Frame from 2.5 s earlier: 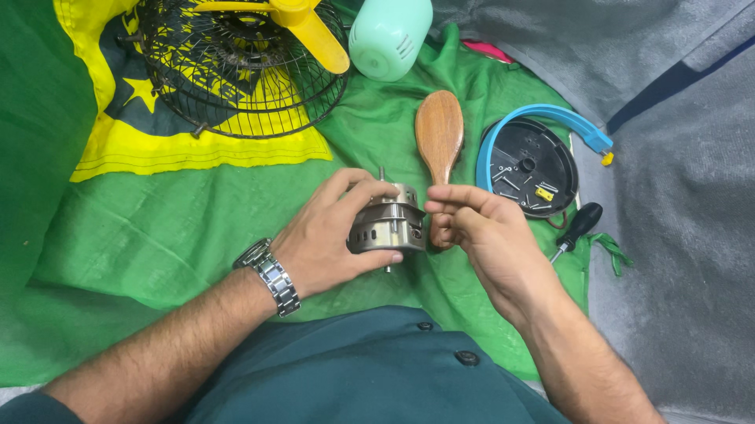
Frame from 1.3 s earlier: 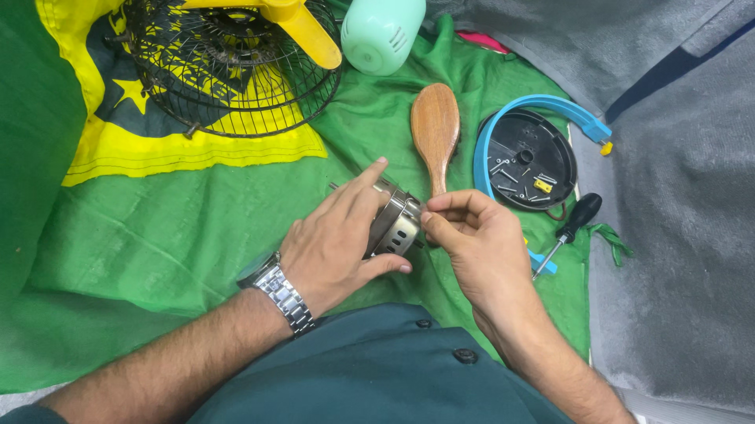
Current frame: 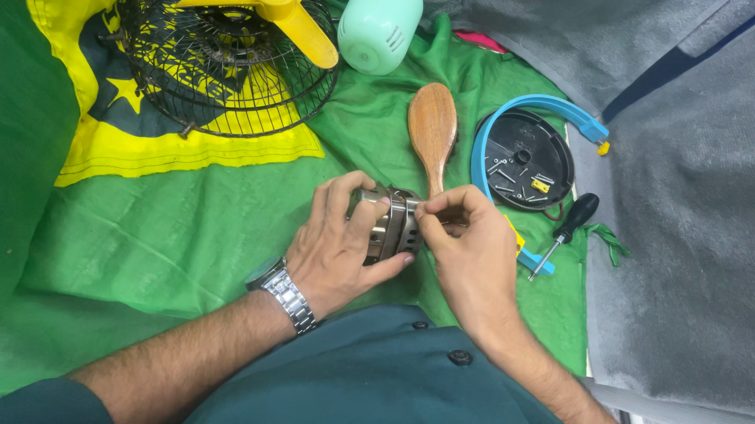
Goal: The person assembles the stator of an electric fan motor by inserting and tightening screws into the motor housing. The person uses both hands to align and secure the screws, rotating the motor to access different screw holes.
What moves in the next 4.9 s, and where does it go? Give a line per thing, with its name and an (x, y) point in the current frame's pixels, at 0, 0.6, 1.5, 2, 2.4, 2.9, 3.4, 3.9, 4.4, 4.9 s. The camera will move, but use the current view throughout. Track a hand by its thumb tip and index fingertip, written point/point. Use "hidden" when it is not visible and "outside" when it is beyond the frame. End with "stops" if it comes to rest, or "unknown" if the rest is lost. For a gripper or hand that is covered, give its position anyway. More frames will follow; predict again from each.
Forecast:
right hand: (423, 212)/(430, 209) (419, 211)/(428, 204) (421, 209)/(424, 198) (420, 202)/(423, 195) (420, 207)/(420, 194) (413, 207)/(416, 196) (413, 204)/(422, 205) (413, 212)/(416, 199) stops

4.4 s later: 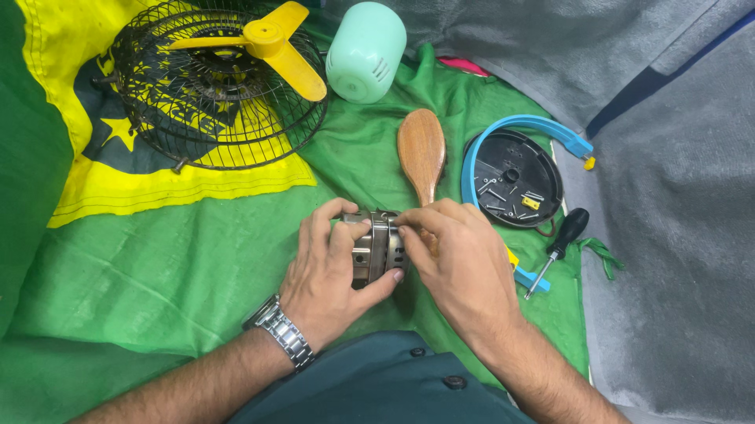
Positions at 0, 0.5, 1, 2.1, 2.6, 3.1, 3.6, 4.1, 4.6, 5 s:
right hand: (405, 235)/(405, 223) (404, 234)/(406, 224) (405, 225)/(409, 217) (413, 227)/(421, 220) (417, 228)/(417, 222) (412, 231)/(410, 218) stops

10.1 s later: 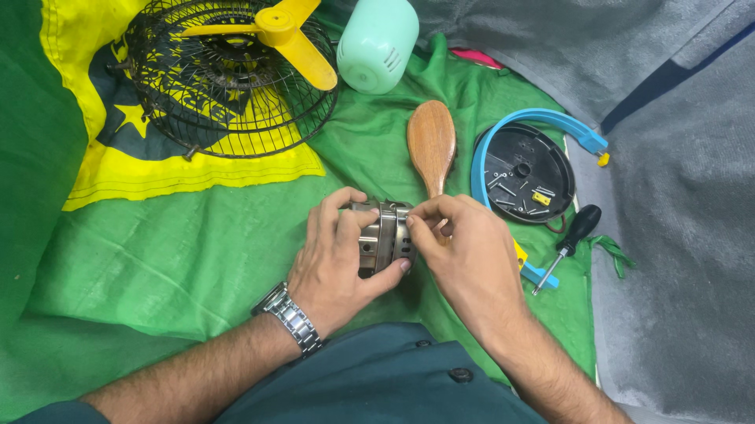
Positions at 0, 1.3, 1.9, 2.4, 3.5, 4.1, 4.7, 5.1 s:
left hand: (400, 267)/(368, 212) (399, 269)/(369, 213) (400, 268)/(368, 212) (400, 268)/(369, 213) (392, 257)/(368, 213) (396, 252)/(371, 223) (397, 250)/(367, 225) (398, 250)/(363, 229)

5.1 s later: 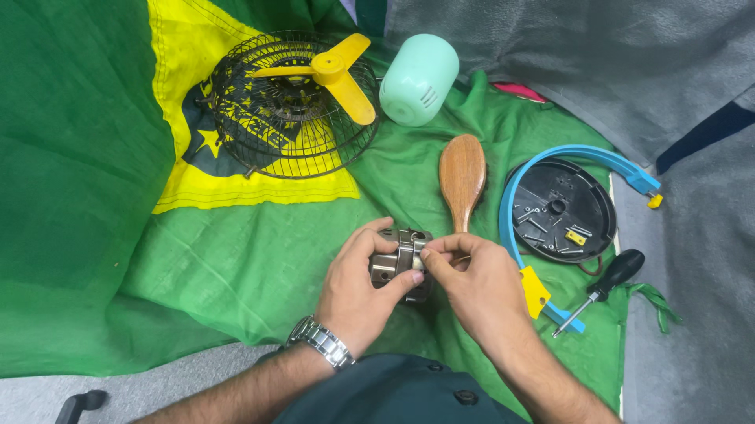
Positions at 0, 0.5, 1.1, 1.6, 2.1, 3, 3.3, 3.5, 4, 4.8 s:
silver metal fan motor: (400, 263) (399, 260) (398, 261) (398, 260) (397, 261) (399, 259) (407, 260) (419, 262) (426, 262) (431, 260)
small silver nut: (420, 250) (421, 248) (416, 245) (416, 237) (417, 243) hidden hidden hidden hidden (447, 247)
left hand: (417, 276)/(387, 253) (418, 271)/(390, 248) (414, 272)/(388, 248) (413, 271)/(388, 246) (414, 271)/(387, 249) (416, 277)/(389, 248) (421, 276)/(398, 244) (429, 285)/(412, 244) (437, 285)/(421, 243) (440, 282)/(423, 242)
right hand: (429, 254)/(435, 255) (429, 256)/(436, 248) (421, 253)/(432, 247) (424, 250)/(430, 240) (424, 253)/(427, 245) (426, 258)/(436, 252) (431, 259)/(441, 249) (439, 248)/(442, 245) (457, 252)/(461, 243) (456, 254)/(453, 241)

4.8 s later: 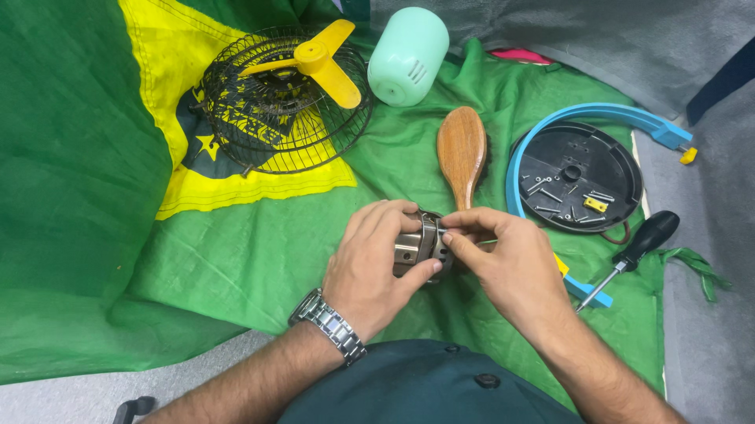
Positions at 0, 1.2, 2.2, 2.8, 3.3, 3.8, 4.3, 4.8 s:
silver metal fan motor: (421, 245) (392, 249) stops
small silver nut: (441, 230) hidden hidden hidden (419, 225) stops
left hand: (433, 267)/(411, 226) (406, 270)/(382, 237) (408, 273)/(383, 238) (408, 274)/(383, 238) (403, 267)/(387, 224) stops
right hand: (451, 237)/(448, 224) (421, 234)/(416, 227) (426, 220)/(417, 225) (421, 222)/(417, 224) (426, 237)/(422, 223) (429, 224)/(426, 227) (427, 229)/(426, 230) (424, 234)/(424, 228)

